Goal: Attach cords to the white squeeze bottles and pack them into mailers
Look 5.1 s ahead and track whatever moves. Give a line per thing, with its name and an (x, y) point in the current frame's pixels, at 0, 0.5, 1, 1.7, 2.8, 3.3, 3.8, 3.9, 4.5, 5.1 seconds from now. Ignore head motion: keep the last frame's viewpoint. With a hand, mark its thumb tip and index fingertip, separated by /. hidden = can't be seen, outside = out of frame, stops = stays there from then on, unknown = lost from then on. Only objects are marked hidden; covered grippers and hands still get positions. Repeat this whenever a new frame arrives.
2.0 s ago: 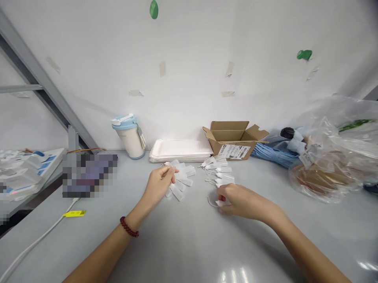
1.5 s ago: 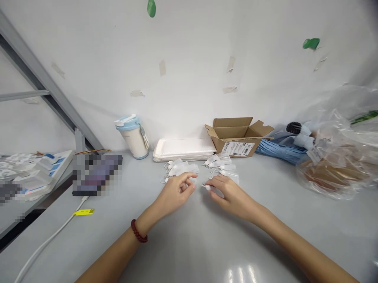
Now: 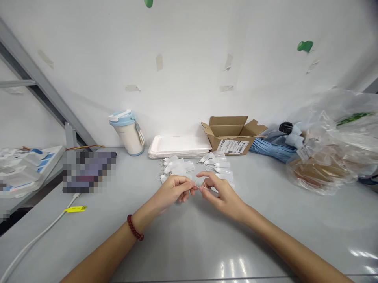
white squeeze bottle: (207, 186) (207, 187) (207, 190) (207, 189) (207, 189) (205, 189) (201, 187) (201, 186) (197, 178) (199, 179)
left hand: (196, 182)/(195, 193) (195, 182)/(197, 191) (194, 182)/(195, 192) (193, 182)/(194, 191) (193, 183)/(194, 193) (193, 182)/(194, 192) (196, 186)/(193, 197) (197, 186)/(194, 197) (187, 173)/(187, 181) (189, 175)/(186, 185)

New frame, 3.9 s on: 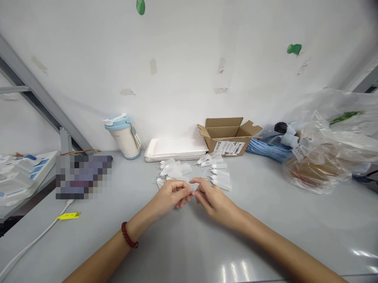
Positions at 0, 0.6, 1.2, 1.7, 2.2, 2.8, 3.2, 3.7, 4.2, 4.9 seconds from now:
white squeeze bottle: (197, 189) (193, 180) (194, 181) (191, 186) (194, 179) (168, 175) (168, 179) hidden hidden hidden
white squeeze bottle: (222, 185) (222, 185) (222, 185) (222, 185) hidden hidden hidden (210, 194) (207, 188) (200, 187)
left hand: (192, 188)/(190, 200) (183, 175)/(183, 183) (185, 177)/(182, 188) (196, 197)/(194, 204) (186, 175)/(186, 186) (161, 166)/(160, 172) (162, 166)/(160, 170) (173, 171)/(171, 179) (185, 178)/(187, 179) (188, 178)/(188, 184)
right hand: (195, 193)/(188, 183) (198, 184)/(194, 179) (198, 186)/(193, 179) (195, 192)/(189, 190) (198, 186)/(195, 178) (214, 177)/(213, 178) (219, 183)/(218, 181) (210, 193)/(211, 197) (203, 180)/(204, 186) (199, 183)/(195, 188)

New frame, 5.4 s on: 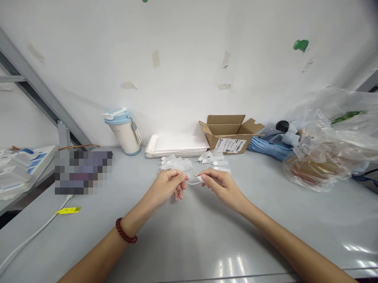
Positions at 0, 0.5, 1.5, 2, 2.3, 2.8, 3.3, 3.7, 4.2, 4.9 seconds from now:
white squeeze bottle: (205, 181) (202, 182) (202, 184) (202, 184) (202, 184) (203, 187) (203, 185) (203, 186) (203, 185) (169, 163)
left hand: (187, 174)/(188, 181) (190, 175)/(188, 184) (191, 178)/(192, 181) (193, 178)/(192, 183) (193, 180)/(191, 187) (194, 182)/(192, 191) (194, 184)/(192, 193) (192, 185)/(191, 195) (191, 180)/(187, 189) (166, 160)/(165, 162)
right hand: (202, 176)/(197, 180) (199, 180)/(195, 182) (200, 181)/(194, 183) (199, 181)/(191, 182) (198, 183)/(192, 185) (196, 185)/(195, 186) (197, 184)/(197, 183) (197, 186)/(198, 185) (198, 183)/(199, 181) (219, 167)/(216, 170)

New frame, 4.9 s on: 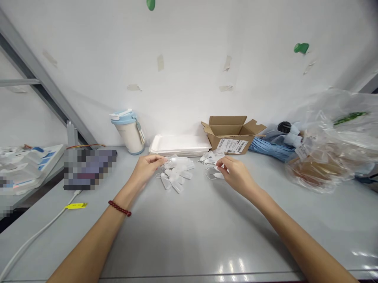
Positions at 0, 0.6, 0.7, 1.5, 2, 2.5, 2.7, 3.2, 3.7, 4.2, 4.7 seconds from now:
white squeeze bottle: (220, 175) (219, 176) (219, 176) (210, 177) (207, 180) (207, 181) (206, 182) (204, 184) (204, 184) (171, 153) (173, 159)
left hand: (169, 159)/(168, 161) (166, 157)/(168, 159) (168, 157)/(170, 161) (195, 180)/(193, 189) (195, 176)/(197, 187) (195, 177)/(199, 186) (197, 178)/(197, 190) (203, 191)/(201, 194) (197, 184)/(195, 188) (164, 154)/(162, 158) (164, 159)/(165, 156)
right hand: (221, 167)/(217, 169) (222, 177)/(219, 176) (221, 179)/(219, 178) (208, 173)/(207, 181) (205, 176)/(202, 182) (204, 178)/(200, 183) (203, 178)/(200, 183) (202, 181)/(199, 182) (201, 181)/(198, 182) (215, 164)/(213, 161) (220, 167)/(213, 162)

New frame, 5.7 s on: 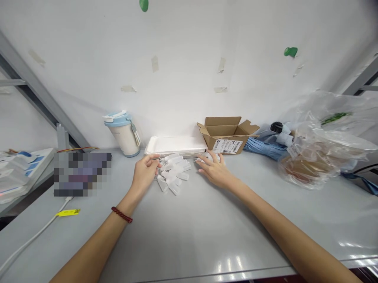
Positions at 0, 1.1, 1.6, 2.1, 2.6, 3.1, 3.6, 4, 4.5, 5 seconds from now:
white squeeze bottle: hidden (202, 163) (202, 162) (201, 166) (201, 180) (205, 183) (205, 184) (203, 184) stops
left hand: (160, 161)/(161, 157) (172, 165)/(174, 161) (174, 166)/(173, 160) (183, 172)/(182, 166) (188, 177)/(189, 165) (193, 183)/(195, 189) (190, 178)/(192, 185) (190, 176)/(191, 185) (191, 178)/(191, 191) (191, 178)/(190, 191)
right hand: (200, 169)/(196, 164) (194, 178)/(193, 164) (193, 179)/(192, 163) (201, 173)/(200, 159) (198, 182)/(193, 178) (203, 184)/(198, 180) (200, 183)/(196, 176) (198, 185)/(195, 175) (198, 186)/(194, 178) (198, 187)/(195, 184)

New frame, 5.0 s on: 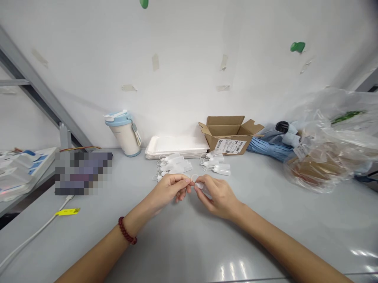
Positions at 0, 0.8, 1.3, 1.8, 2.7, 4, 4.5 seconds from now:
white squeeze bottle: (202, 186) (201, 188) (198, 190) (202, 194) (169, 161) hidden hidden
white squeeze bottle: (222, 170) (222, 170) (222, 170) (222, 170) (222, 170) (217, 171) (202, 175)
left hand: (191, 179)/(190, 192) (191, 180)/(189, 193) (192, 184)/(187, 199) (194, 191)/(195, 203) (158, 157)/(156, 165) (178, 175)/(180, 176) (187, 180)/(192, 170)
right hand: (198, 188)/(196, 185) (198, 188)/(196, 188) (195, 193)/(191, 187) (196, 191)/(193, 179) (211, 168)/(211, 159) (221, 173)/(216, 172) (204, 180)/(200, 173)

